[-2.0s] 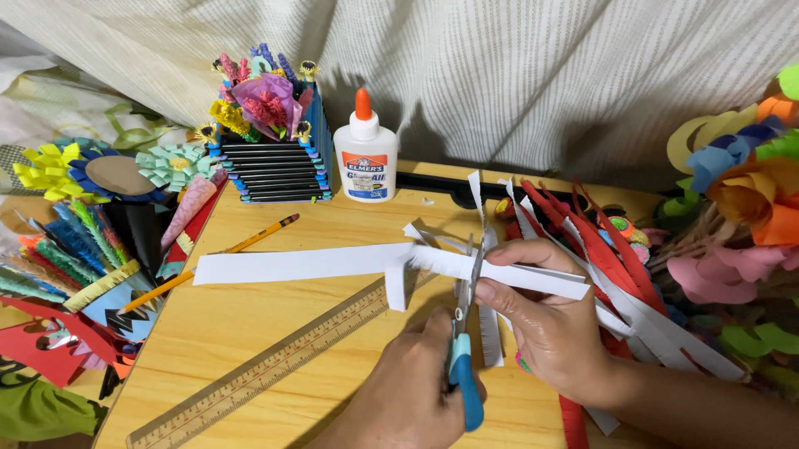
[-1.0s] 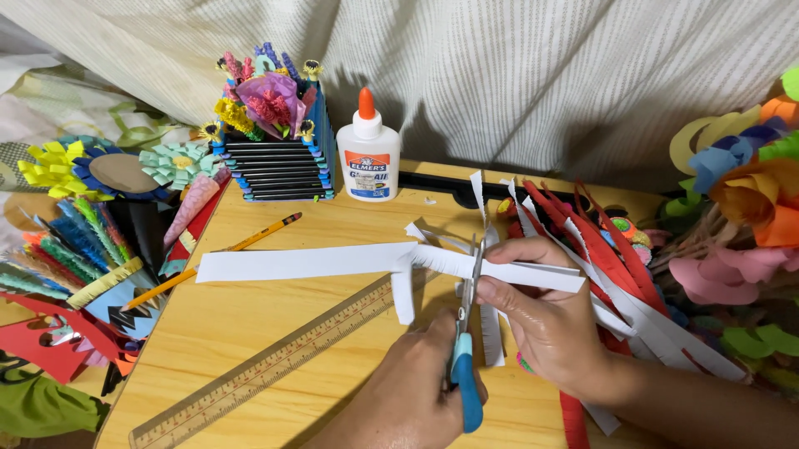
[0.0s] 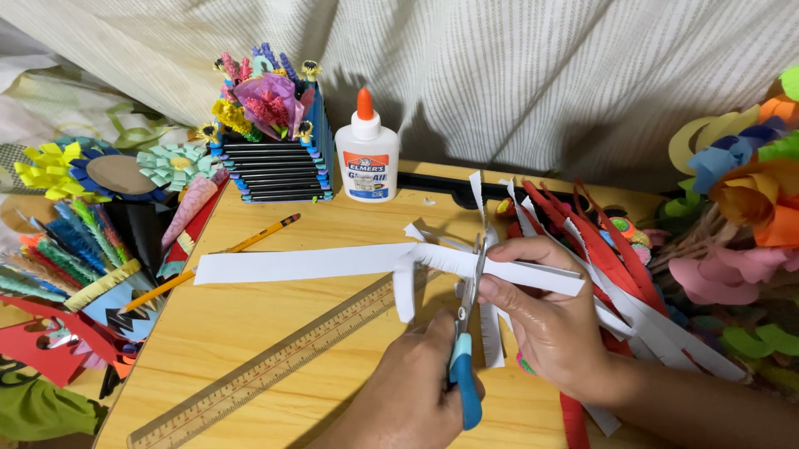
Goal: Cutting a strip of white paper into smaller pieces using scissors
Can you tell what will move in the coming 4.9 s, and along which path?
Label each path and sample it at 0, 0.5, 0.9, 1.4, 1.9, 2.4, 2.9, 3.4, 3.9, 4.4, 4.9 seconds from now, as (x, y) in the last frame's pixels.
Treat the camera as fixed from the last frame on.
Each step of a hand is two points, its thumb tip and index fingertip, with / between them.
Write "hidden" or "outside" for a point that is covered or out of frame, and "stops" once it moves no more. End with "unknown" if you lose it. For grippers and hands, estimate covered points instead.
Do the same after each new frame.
blue-handled scissors: (462, 321) (460, 320) (461, 320) (459, 320) (460, 321) (460, 323) (460, 323) (460, 323) (426, 342) (441, 381) (440, 372)
folded white paper strip with fringe: (469, 264) (467, 265) (466, 265) (464, 264) (463, 263) (461, 266) (458, 265) (456, 263) (476, 227) (462, 241) (456, 263)
left hand: (458, 378)/(466, 353) (458, 377)/(456, 355) (457, 380)/(471, 347) (460, 376)/(461, 345) (459, 378)/(458, 355) (474, 386)/(470, 345) (468, 380)/(463, 366) (460, 380)/(464, 370) (374, 387)/(414, 308) (395, 402)/(426, 352) (404, 388)/(409, 372)
right hand: (485, 287)/(496, 256) (483, 286)/(496, 257) (485, 286)/(495, 258) (483, 287)/(496, 257) (483, 285)/(496, 257) (483, 287)/(495, 259) (483, 286)/(496, 258) (483, 283)/(495, 258) (509, 244)/(517, 224) (502, 247)/(504, 239) (500, 252)/(500, 241)

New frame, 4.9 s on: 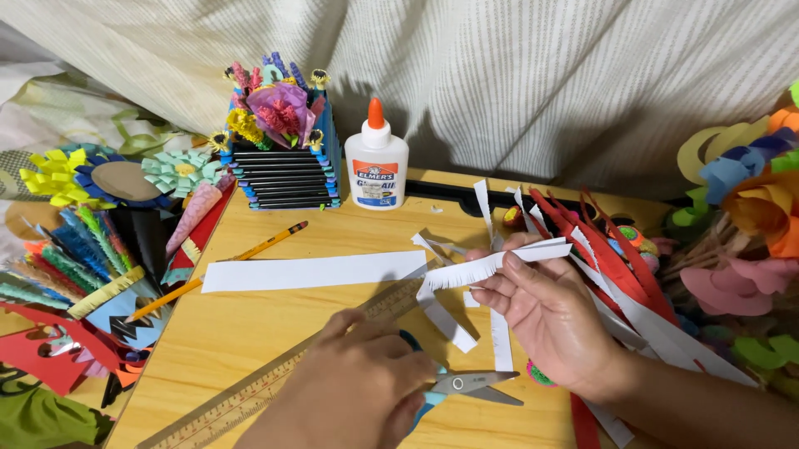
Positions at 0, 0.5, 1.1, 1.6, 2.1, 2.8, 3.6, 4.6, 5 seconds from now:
folded white paper strip with fringe: (464, 273) (458, 309) (469, 322) (471, 314) (475, 324) (473, 315) (475, 318) (472, 327) (457, 327)
left hand: (413, 401)/(418, 385) (434, 306)/(427, 319) (448, 318)/(439, 333) (445, 313)/(440, 327) (448, 322)/(438, 337) (444, 316)/(436, 330) (446, 321)/(438, 332) (445, 323)/(437, 338) (431, 315)/(422, 333)
right hand: (509, 263)/(509, 251) (495, 295)/(486, 281) (454, 341)/(435, 320) (469, 322)/(457, 328) (455, 342)/(445, 329) (469, 329)/(450, 318) (463, 333)/(447, 331) (456, 343)/(446, 328) (466, 360)/(462, 329)

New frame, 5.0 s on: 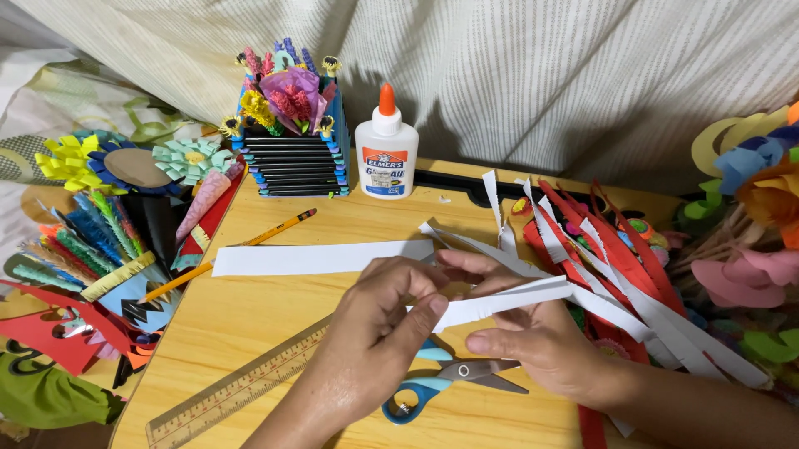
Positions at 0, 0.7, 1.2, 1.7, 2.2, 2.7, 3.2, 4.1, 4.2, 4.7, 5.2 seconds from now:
blue-handled scissors: (454, 372) (454, 372) (454, 372) (454, 370) (453, 375) (428, 248) (474, 291) (480, 310) (480, 312) (477, 314) (476, 317)
folded white paper strip with fringe: (464, 311) (470, 314) (453, 301) (479, 239) (480, 236) (488, 217) (508, 199) (494, 237) (490, 243) (478, 261) (476, 262)
left hand: (439, 298)/(430, 316) (457, 309)/(451, 327) (443, 294)/(437, 301) (415, 394)/(414, 383) (398, 385)/(405, 376) (394, 327)/(404, 278) (485, 363)/(488, 283) (473, 357)/(482, 285) (469, 359)/(483, 285) (468, 365)/(477, 307) (465, 370)/(462, 343)
right hand: (472, 343)/(470, 313) (464, 332)/(457, 323) (480, 310)/(477, 291) (515, 252)/(507, 235) (516, 247)/(510, 233) (526, 231)/(522, 213) (547, 220)/(549, 204) (538, 261)/(536, 234) (530, 268)/(530, 243) (519, 285)/(524, 260) (515, 284)/(519, 262)

